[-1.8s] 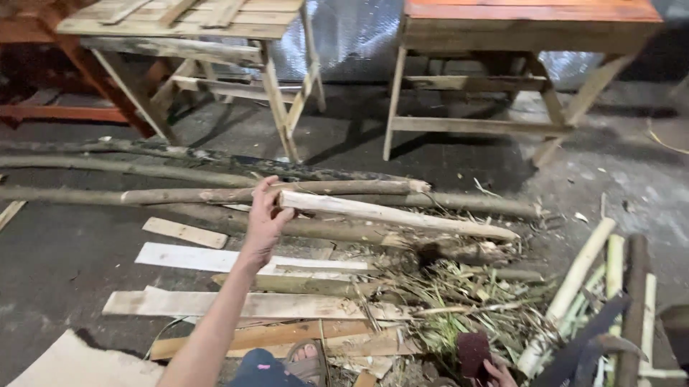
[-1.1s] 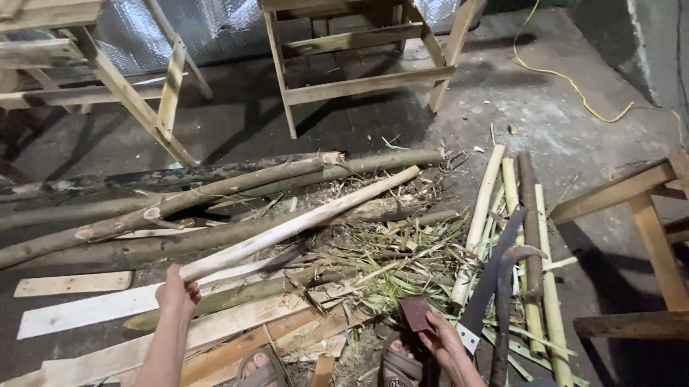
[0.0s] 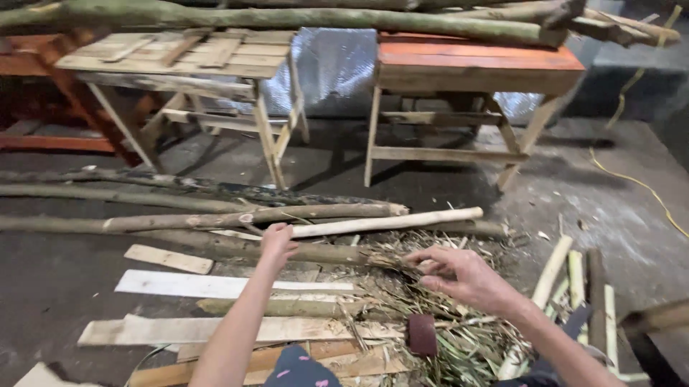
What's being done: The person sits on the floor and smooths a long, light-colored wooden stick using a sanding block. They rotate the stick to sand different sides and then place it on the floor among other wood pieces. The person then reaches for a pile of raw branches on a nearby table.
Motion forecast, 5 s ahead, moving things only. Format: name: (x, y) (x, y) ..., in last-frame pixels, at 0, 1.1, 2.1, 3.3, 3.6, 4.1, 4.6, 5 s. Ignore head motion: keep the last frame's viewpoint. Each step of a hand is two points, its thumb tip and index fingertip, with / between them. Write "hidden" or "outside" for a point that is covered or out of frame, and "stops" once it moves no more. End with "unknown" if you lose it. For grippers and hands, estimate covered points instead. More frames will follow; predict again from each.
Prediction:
peeled light-colored wooden stick: (388, 223) (338, 225) hidden hidden hidden hidden hidden hidden
left hand: (288, 229)/(286, 227) (197, 210)/(199, 212) (34, 71)/(20, 68) (5, 60)/outside outside outside outside outside
right hand: (422, 284)/(406, 260) (335, 211)/(322, 191) (209, 93)/(190, 57) (232, 109)/(203, 78) (230, 118)/(201, 75) (219, 103)/(196, 68) (214, 83)/(204, 72) (211, 90)/(194, 61)

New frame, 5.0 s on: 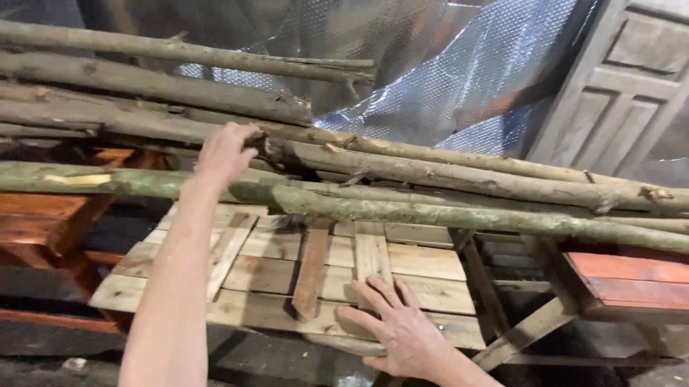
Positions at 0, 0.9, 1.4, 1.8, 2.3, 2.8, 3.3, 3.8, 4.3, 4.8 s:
grey log with a blunt sawn end: (108, 119) (7, 155) outside outside outside stops
long grey branch with a forked end: (151, 47) (151, 47) (151, 47) (151, 47) (151, 47) (151, 47) (98, 59) outside outside outside
left hand: (247, 156)/(253, 130) (203, 171)/(205, 163) (194, 245)/(189, 246) (224, 232)/(218, 204) (295, 170)/(278, 145) (324, 89)/(338, 105) (306, 93)/(313, 122) (76, 259)/(192, 216) (217, 250)/(237, 217) (57, 318)/(122, 317)
right hand: (369, 362)/(341, 309) (356, 367)/(330, 312) (354, 375)/(331, 319) (357, 374)/(332, 318) (369, 358)/(341, 311) (371, 346)/(339, 322) (360, 353)/(329, 312) (357, 344)/(340, 304) (362, 363)/(331, 309) (353, 382)/(330, 321)

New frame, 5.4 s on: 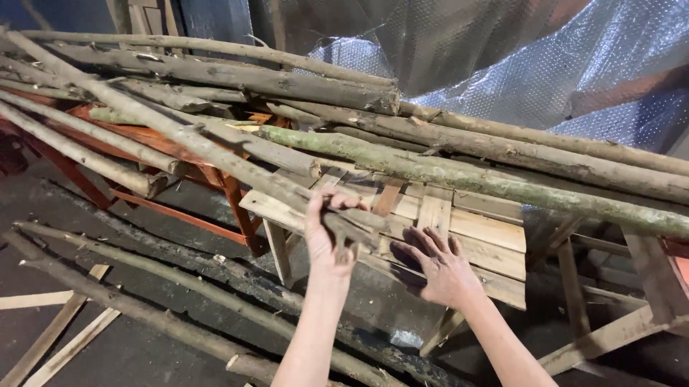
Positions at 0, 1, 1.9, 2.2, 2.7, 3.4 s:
grey log with a blunt sawn end: (210, 129) hidden (161, 135) (154, 133) (141, 150) (194, 150)
long grey branch with a forked end: (183, 135) (192, 129) (265, 76) stops
left hand: (315, 192)/(325, 192) (315, 168)/(284, 179) (284, 164)/(239, 173) (270, 174)/(240, 182) (241, 192)/(247, 195) (293, 188)/(272, 176)

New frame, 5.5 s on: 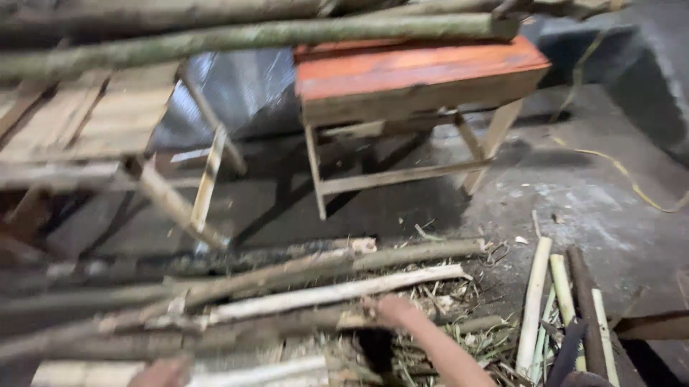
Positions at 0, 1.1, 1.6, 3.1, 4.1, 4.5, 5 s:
peeled light-colored wooden stick: (339, 291) (339, 291) (339, 291) (346, 284) (342, 317) (287, 272) (290, 298)
long brown branch with cut knots: (145, 316) (145, 316) (145, 316) (141, 336) (145, 317) (149, 317) (146, 344)
right hand: (376, 321)/(364, 303) (459, 323)/(451, 302) (494, 304)/(482, 282) (414, 284)/(400, 268) (410, 325)/(414, 300) (394, 318)/(396, 304) (390, 327)/(394, 306)

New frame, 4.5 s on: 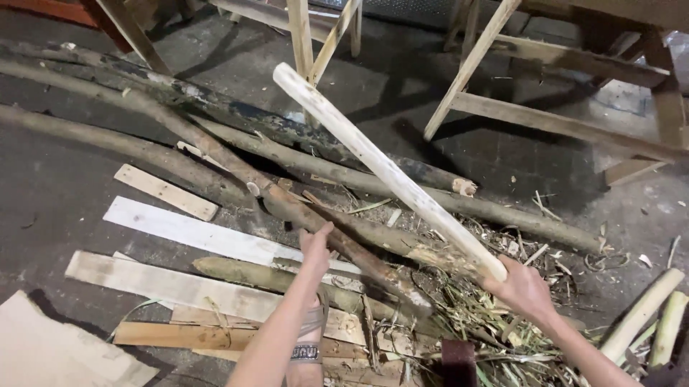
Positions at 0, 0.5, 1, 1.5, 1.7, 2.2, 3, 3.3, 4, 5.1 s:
peeled light-colored wooden stick: (396, 181) (383, 209) (320, 202) (301, 210) (301, 215) (389, 239) (384, 214) (386, 216) (392, 217) (398, 256)
long brown branch with cut knots: (221, 159) (214, 184) (248, 174) (249, 168) (274, 178) (274, 178) (274, 178) (274, 178) (274, 178) (291, 186)
left hand: (329, 227)/(312, 227) (270, 238)/(293, 232) (400, 259)/(390, 256) (387, 262)/(385, 257) (333, 253)/(330, 254) (321, 220)/(327, 227) (352, 193)/(340, 201) (353, 201)/(336, 211) (363, 252)/(365, 253) (322, 215)/(335, 205)
right hand: (488, 284)/(492, 270) (476, 290)/(484, 271) (394, 259)/(401, 248) (361, 259)/(374, 228) (365, 271)/(376, 240) (467, 265)/(462, 242) (519, 294)/(547, 269) (522, 279)/(542, 263) (524, 279)/(521, 254) (583, 333)/(617, 313)

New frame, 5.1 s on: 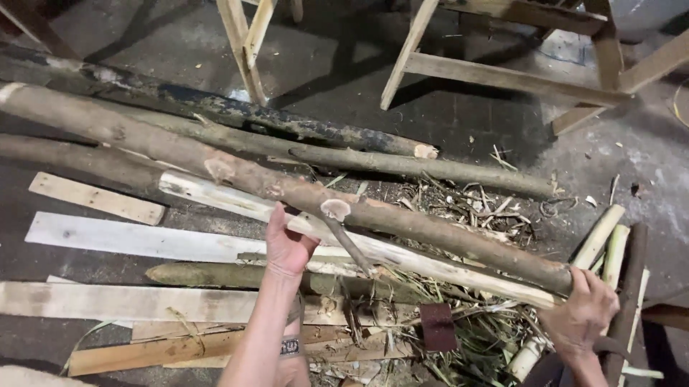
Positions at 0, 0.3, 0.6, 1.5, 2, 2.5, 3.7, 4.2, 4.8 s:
peeled light-colored wooden stick: (366, 245) (376, 253) (380, 260) (377, 261) (377, 267) (365, 262) (356, 257) (370, 275) (322, 268)
long brown branch with cut knots: (248, 177) (244, 194) (238, 206) (229, 206) (234, 222) (253, 202) (270, 203) (257, 208) (244, 212)
left hand: (281, 209)/(295, 195) (277, 220)/(290, 207) (272, 234)/(283, 198) (258, 225)/(271, 203) (265, 235)/(269, 223) (286, 232)/(290, 222) (285, 227)/(289, 218) (249, 226)/(265, 216) (250, 238)/(262, 209)
right hand: (544, 287)/(573, 265) (558, 276)/(598, 263) (567, 284)/(624, 263) (574, 284)/(587, 273) (583, 285)/(591, 268) (592, 282)/(575, 282) (625, 282)/(602, 278) (619, 289)/(601, 286) (587, 325)/(588, 310)

